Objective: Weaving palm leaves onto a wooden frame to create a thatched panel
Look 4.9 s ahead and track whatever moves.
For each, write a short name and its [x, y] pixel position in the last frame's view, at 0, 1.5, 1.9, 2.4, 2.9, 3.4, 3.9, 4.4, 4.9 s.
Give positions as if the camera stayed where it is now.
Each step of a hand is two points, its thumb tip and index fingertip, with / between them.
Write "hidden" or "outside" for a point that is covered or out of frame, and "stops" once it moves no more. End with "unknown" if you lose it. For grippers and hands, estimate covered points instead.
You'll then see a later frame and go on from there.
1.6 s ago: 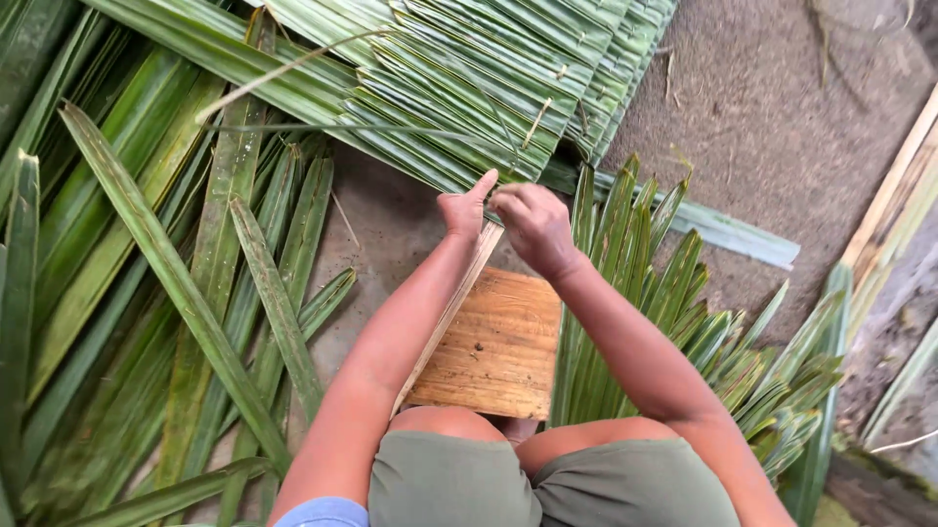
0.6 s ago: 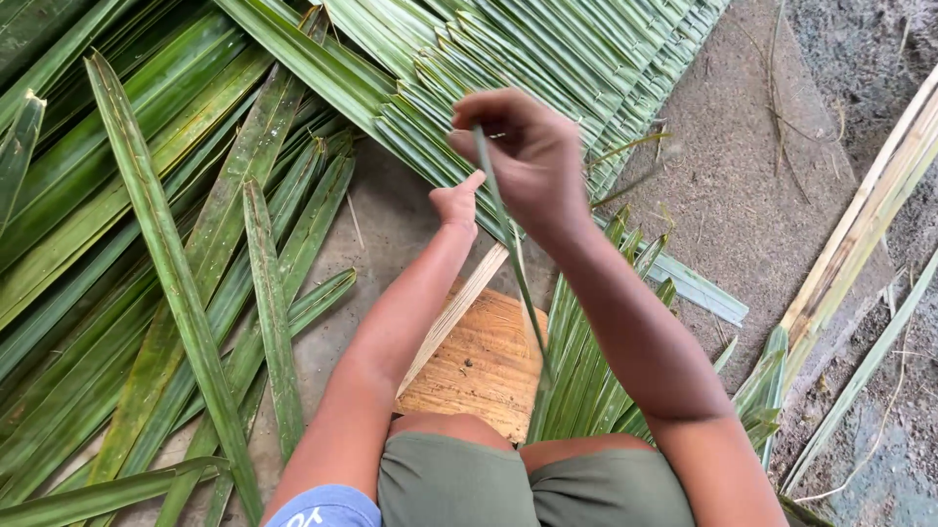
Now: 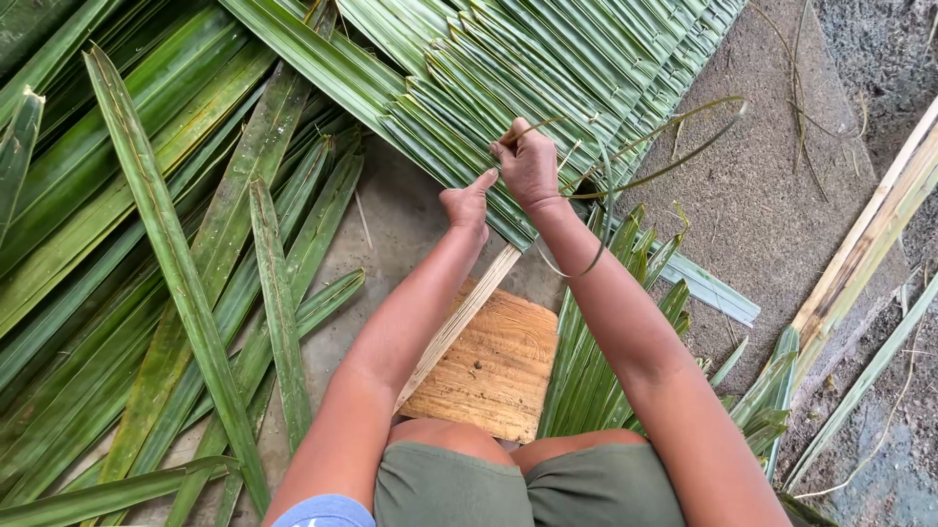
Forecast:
thatched palm panel on wooden slat: [476, 102] [557, 106] [574, 104] [630, 94] [628, 96] [593, 108] [601, 115] [691, 120] [715, 131]
thin binding strip: [604, 183] [508, 165] [442, 178] [517, 321] [230, 291] [428, 292] [401, 278] [483, 356] [571, 295]
left hand: [499, 168]/[469, 183] [533, 188]/[507, 205] [526, 193]/[504, 208] [542, 189]/[508, 204] [545, 191]/[503, 208] [531, 195]/[505, 193] [534, 201]/[509, 195] [527, 250]/[517, 278] [558, 264]/[547, 265]
right hand: [489, 147]/[501, 145] [513, 326]/[505, 311] [534, 251]/[528, 256] [518, 226]/[513, 223] [509, 231]/[515, 238] [486, 289]/[485, 340] [501, 287]/[510, 345] [551, 323]/[564, 232] [568, 331]/[564, 319]

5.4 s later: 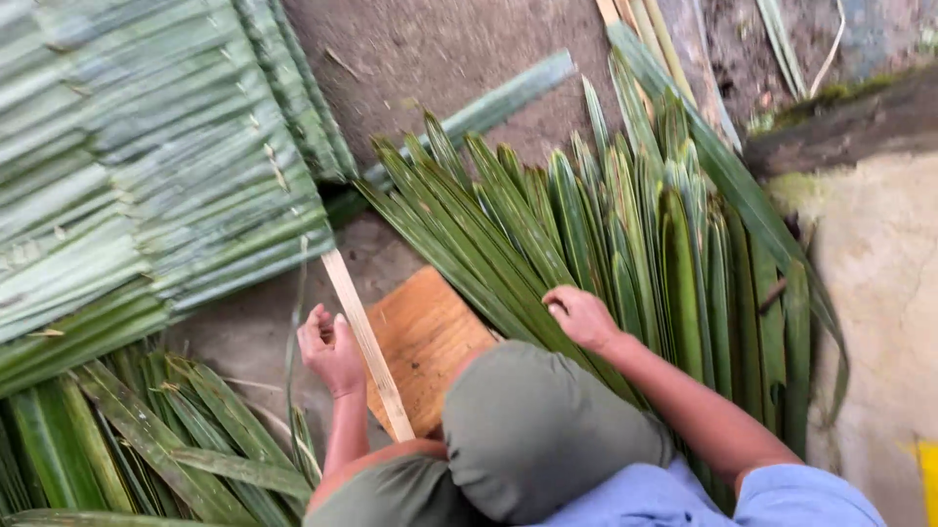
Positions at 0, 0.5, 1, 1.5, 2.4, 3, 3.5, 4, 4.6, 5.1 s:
overlapped pair of green palm leaves: hidden hidden [508, 266] [494, 272] [438, 289] [426, 282] [440, 282] [436, 286] [447, 283] [453, 274]
single long green palm leaf: hidden hidden hidden [464, 236] [398, 259] [420, 253] [437, 230] stops
left hand: [340, 317]/[323, 305] [355, 325]/[360, 320] [370, 315]/[377, 310] [386, 317]/[393, 310] [419, 290]/[418, 286] [433, 287]/[429, 281] [426, 275]/[415, 272] [418, 267]/[410, 270] [436, 281]/[425, 269] [429, 279]/[425, 277]
right hand: [552, 308]/[545, 302] [556, 297]/[556, 289] [468, 274]/[479, 264] [495, 271]/[503, 265] [472, 295]/[465, 280] [488, 241]/[480, 238] [470, 298]/[474, 289] [475, 295]/[472, 289] [480, 290]/[477, 290] [482, 268]/[483, 262]

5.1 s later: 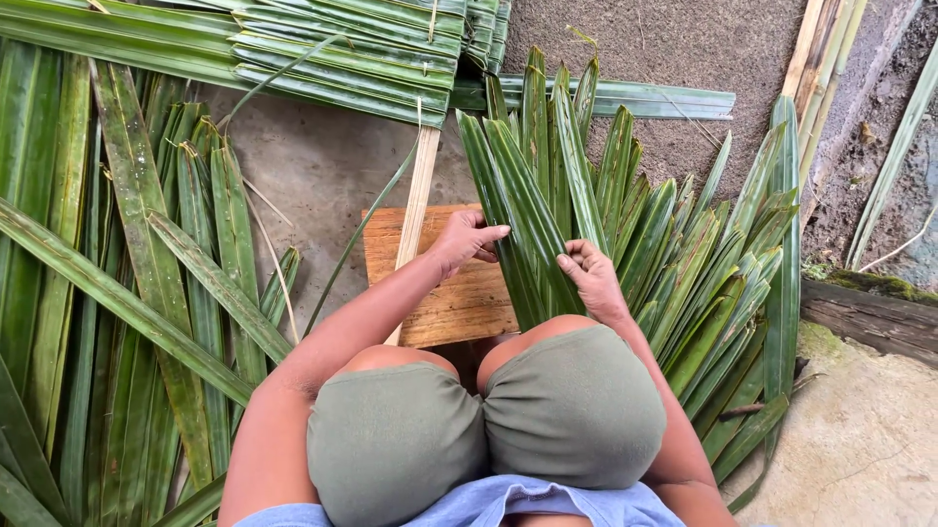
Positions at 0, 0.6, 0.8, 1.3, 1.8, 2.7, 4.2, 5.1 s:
overlapped pair of green palm leaves: [531, 242] [524, 254] [525, 253] [521, 255] [527, 227] [457, 169] [461, 166] [446, 169]
left hand: [509, 231]/[503, 227] [524, 239]/[516, 235] [524, 239]/[516, 236] [517, 233]/[509, 230] [458, 195]/[445, 193] [349, 142]/[337, 144] [409, 141]/[390, 145] [402, 142]/[382, 141]
right hand: [560, 254]/[563, 250] [538, 261]/[545, 256] [537, 258]/[545, 254] [538, 263]/[544, 256] [530, 229]/[542, 224] [429, 162]/[431, 147] [436, 159]/[449, 135] [408, 149]/[423, 159]

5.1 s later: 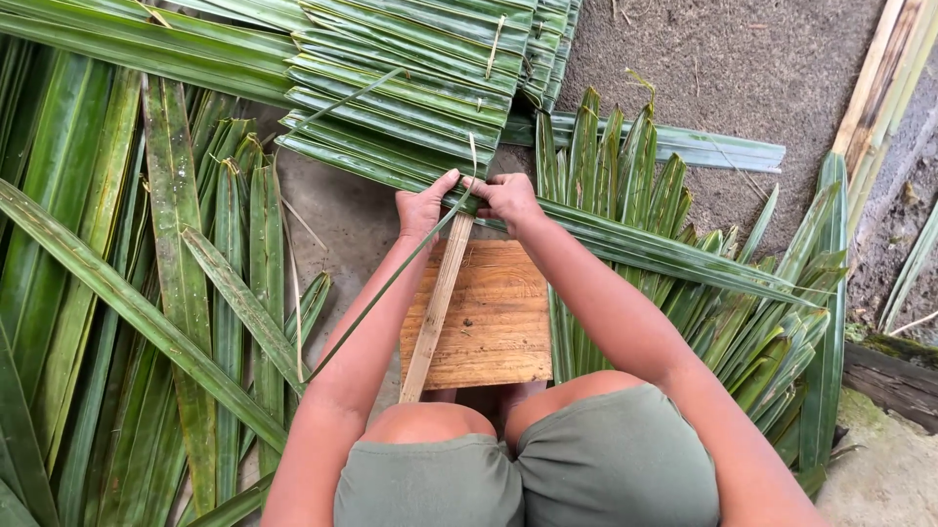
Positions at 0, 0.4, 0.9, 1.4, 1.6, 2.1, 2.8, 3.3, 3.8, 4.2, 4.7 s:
overlapped pair of green palm leaves: [498, 202] [492, 196] [443, 173] [364, 157] [359, 156] [362, 154] [362, 167] [363, 175] [360, 169] [361, 165] [362, 156]
left hand: [461, 172]/[439, 167] [451, 170]/[434, 177] [411, 165]/[420, 171] [346, 138]/[330, 151] [371, 154]/[374, 168] [439, 160]/[416, 157] [436, 164]/[419, 169] [434, 161]/[419, 168] [431, 156]/[420, 167] [433, 157]/[423, 166] [437, 146]/[428, 165]
right hand: [464, 177]/[474, 187] [458, 175]/[466, 174] [455, 172]/[463, 169] [458, 176]/[464, 172] [457, 175]/[464, 171] [455, 178]/[465, 172] [471, 165]/[470, 162] [487, 161]/[482, 166] [459, 220]/[460, 224] [473, 201]/[464, 214] [468, 210]/[471, 211]

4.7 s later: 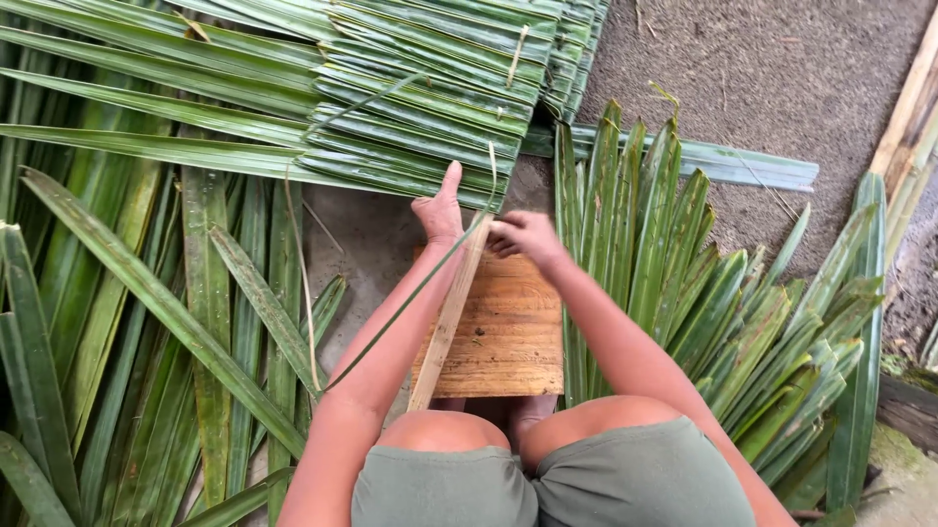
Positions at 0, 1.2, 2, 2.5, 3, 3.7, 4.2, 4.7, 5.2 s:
thatched palm panel on wooden slat: [437, 85] [440, 85] [428, 88] [423, 88] [398, 94] [418, 90] [419, 89] [418, 86] [426, 81]
thin binding strip: [399, 313] [399, 313] [399, 313] [399, 313] [397, 314] [376, 255] [399, 305] [368, 291] [364, 355]
overlapped pair of green palm leaves: [388, 168] [386, 161] [377, 156] [387, 155] [385, 158] [385, 159] [380, 153] stops
left hand: [462, 161]/[452, 179] [475, 161]/[456, 168] [471, 157]/[458, 165] [466, 163]/[454, 160] stops
right hand: [489, 224]/[492, 225] [481, 160]/[495, 159] [479, 163]/[487, 159] [470, 101]/[466, 79] [430, 79]/[432, 66] [506, 135]/[514, 136] [483, 142]/[490, 147] [478, 144]/[486, 148] [484, 155]/[488, 151]

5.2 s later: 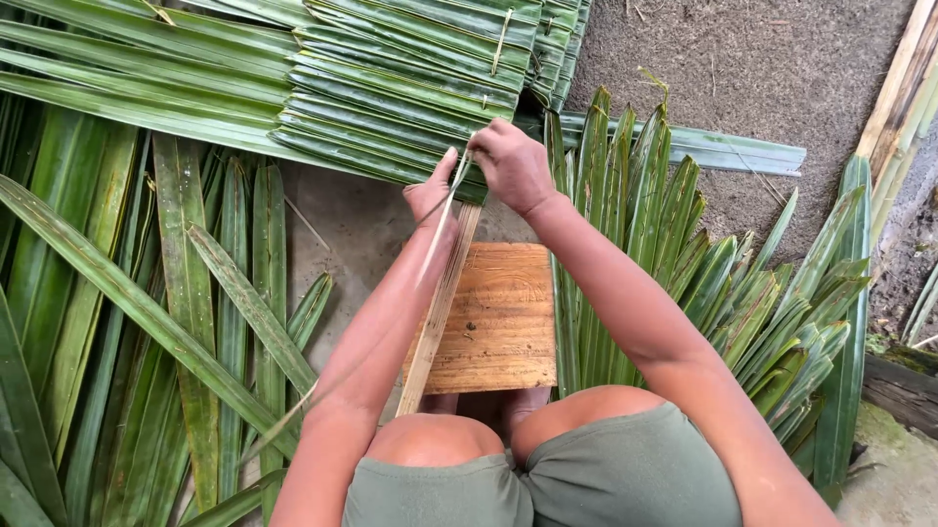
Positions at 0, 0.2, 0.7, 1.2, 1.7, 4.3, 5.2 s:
thatched palm panel on wooden slat: [406, 81] [395, 79] [403, 83] [403, 85] [403, 85] [408, 51] [456, 2]
thin binding strip: [352, 366] [364, 281] [220, 228] [62, 131] [128, 246] [260, 434] [486, 194]
left hand: [453, 152]/[436, 155] [449, 145]/[430, 144] [451, 137]/[426, 140] [452, 142]/[428, 147] [448, 147]/[422, 144] [426, 147]/[424, 169] [429, 147]/[418, 161]
right hand: [471, 155]/[475, 151] [501, 159]/[500, 144] [467, 184]/[471, 185] [472, 160]/[481, 170] [469, 163]/[480, 172] [316, 15]/outside [405, 136]/[409, 129]

